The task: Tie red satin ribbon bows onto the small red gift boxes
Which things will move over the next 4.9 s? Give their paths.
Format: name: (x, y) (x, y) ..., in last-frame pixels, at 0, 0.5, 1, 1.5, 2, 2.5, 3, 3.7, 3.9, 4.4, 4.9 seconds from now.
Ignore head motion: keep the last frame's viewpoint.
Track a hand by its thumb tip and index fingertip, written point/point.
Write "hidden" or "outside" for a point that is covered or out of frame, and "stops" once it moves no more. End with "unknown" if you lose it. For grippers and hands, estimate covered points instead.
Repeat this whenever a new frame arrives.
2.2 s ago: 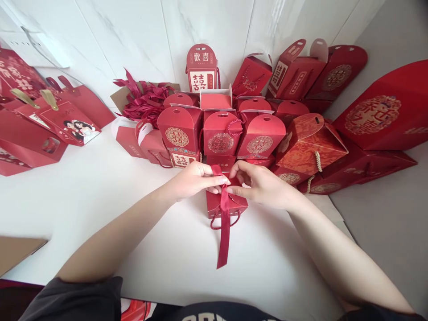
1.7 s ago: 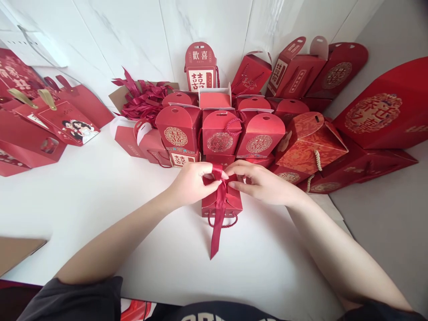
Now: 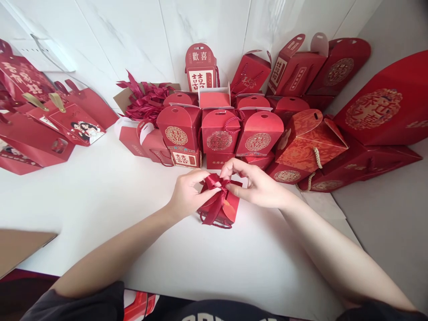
red satin ribbon: (221, 185) (223, 186) (224, 188) (222, 189) (219, 191) (219, 193) stops
left hand: (219, 188)/(217, 187) (219, 188)/(215, 189) (219, 190)/(216, 191) (212, 200)/(215, 196) (181, 173)/(189, 210) (195, 179)/(193, 189) (202, 207)/(190, 214) (207, 203)/(198, 207) (209, 202)/(205, 206) (205, 201)/(204, 197) (200, 203)/(209, 204)
right hand: (229, 187)/(225, 181) (254, 165)/(256, 164) (229, 183)/(238, 196) (231, 190)/(234, 193) (230, 187)/(238, 194) (230, 189)/(236, 194) stops

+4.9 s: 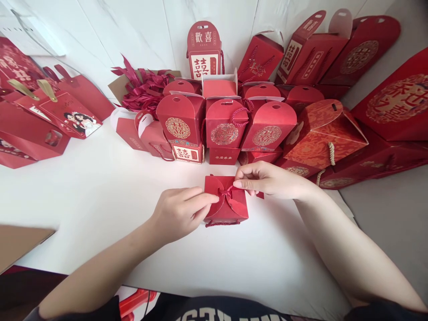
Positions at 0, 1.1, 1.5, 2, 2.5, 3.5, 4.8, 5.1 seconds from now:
small red gift box with cord handles: (226, 201) (227, 202) (221, 206) (209, 205) (213, 205) (210, 198) (211, 196) (213, 197)
red satin ribbon: (225, 193) (225, 194) (221, 196) (209, 200) (212, 199) (208, 191) stops
left hand: (203, 201)/(214, 202) (211, 201)/(203, 232) (204, 184)/(195, 196) (202, 191)/(186, 209) (201, 202)/(196, 206) (195, 181)/(188, 196) (190, 190)/(185, 202) (200, 189)/(188, 202)
right hand: (235, 187)/(240, 192) (237, 190)/(243, 194) (237, 190)/(245, 194) (224, 197)/(238, 207) (224, 196)/(240, 202) (219, 193)/(237, 194) (222, 183)/(238, 193) (221, 183)/(238, 191)

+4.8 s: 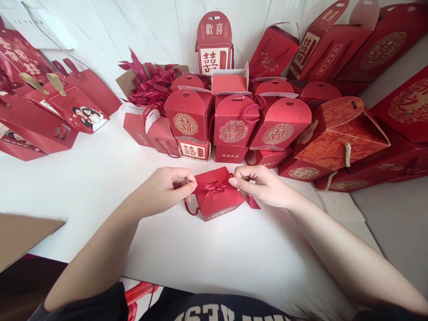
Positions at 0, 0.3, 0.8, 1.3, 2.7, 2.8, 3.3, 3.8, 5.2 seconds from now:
left hand: (197, 186)/(192, 199) (207, 186)/(195, 199) (209, 187)/(200, 199) (211, 190)/(194, 200) (208, 196)/(212, 203) (208, 189)/(211, 195) (210, 180)/(211, 186) (217, 190)/(213, 186) (208, 184)/(209, 180)
right hand: (230, 181)/(247, 191) (230, 181)/(246, 190) (229, 180)/(242, 188) (230, 181)/(247, 189) (229, 177)/(242, 185) (229, 176)/(241, 185) (231, 178)/(240, 189) (223, 182)/(217, 184) (230, 181)/(233, 183)

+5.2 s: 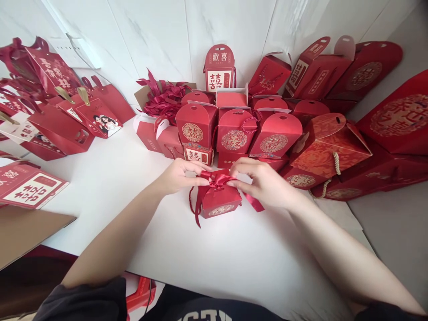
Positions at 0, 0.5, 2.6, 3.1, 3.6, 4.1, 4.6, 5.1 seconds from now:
small red gift box with cord handles: (219, 195) (220, 193) (277, 261) (277, 261) (277, 261) (277, 261) (277, 261) (262, 246)
red satin ribbon: (217, 182) (220, 186) (279, 253) (279, 253) (279, 253) (279, 253) (279, 253) (264, 240)
red box with cream double-happiness label: hidden hidden (50, 175) (93, 172) (170, 165) (172, 159) stops
red box with round gold emblem: hidden hidden (77, 182) (125, 180) (202, 175) (204, 169) (202, 165) (280, 71)
red box with cream double-happiness label: hidden hidden (111, 182) (155, 182) (237, 173) (240, 170) (238, 168) (243, 169)
red box with gold emblem and gold rope handle: hidden hidden (142, 192) (189, 195) (273, 189) (275, 185) (272, 182) (282, 183)
red box with white-lined flaps and red cord: (30, 186) (30, 186) (166, 196) (227, 186) (309, 179) (350, 184) stops
left hand: (210, 184)/(212, 181) (205, 190)/(201, 199) (3, 171)/(39, 174) (67, 166)/(85, 171) (179, 181)/(165, 163) (215, 194)/(225, 175) (224, 188)/(233, 168) (244, 256)/(248, 207)
right hand: (231, 182)/(233, 184) (245, 192)/(248, 200) (175, 220)/(153, 186) (234, 208)/(209, 168) (303, 191)/(295, 167) (264, 197)/(259, 168) (253, 195)/(250, 166) (286, 280)/(258, 216)

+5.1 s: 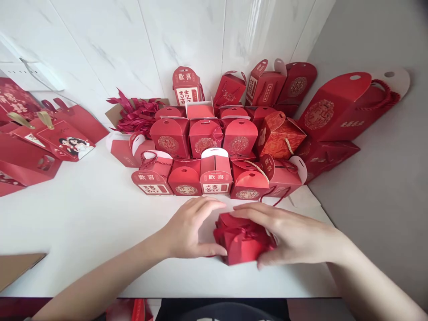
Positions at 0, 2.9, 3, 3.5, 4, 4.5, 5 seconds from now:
small red gift box with cord handles: (242, 238) (220, 215) (220, 215) (206, 206) (193, 192) (188, 196) (187, 198)
red satin ribbon: (243, 232) (219, 209) (219, 209) (203, 199) (192, 184) (187, 189) (186, 191)
red box with cream double-happiness label: (152, 175) (192, 80) (191, 80) (189, 82) (189, 85) stops
red box with cream double-happiness label: (216, 173) (264, 89) stops
left hand: (226, 250)/(225, 205) (197, 93)/(190, 81) (193, 90)/(182, 75) (183, 104)/(173, 84) (184, 183)/(183, 173) (170, 178)/(166, 190) (175, 183)/(167, 197)
right hand: (262, 262)/(234, 211) (265, 98)/(286, 69) (260, 106)/(273, 77) (207, 222)/(197, 187) (199, 171)/(196, 167) (192, 178)/(204, 185) (192, 183)/(201, 192)

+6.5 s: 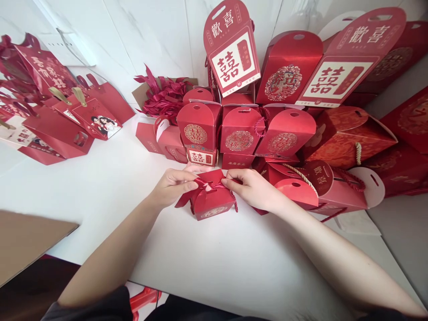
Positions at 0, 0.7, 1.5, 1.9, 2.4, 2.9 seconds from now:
red satin ribbon: (211, 186) (208, 187) (204, 194) (210, 188) (213, 191) (212, 192)
left hand: (201, 185)/(208, 190) (187, 178)/(180, 192) (178, 205)/(176, 213) (182, 199)/(182, 204) (191, 201)/(193, 207) (206, 192)/(211, 196)

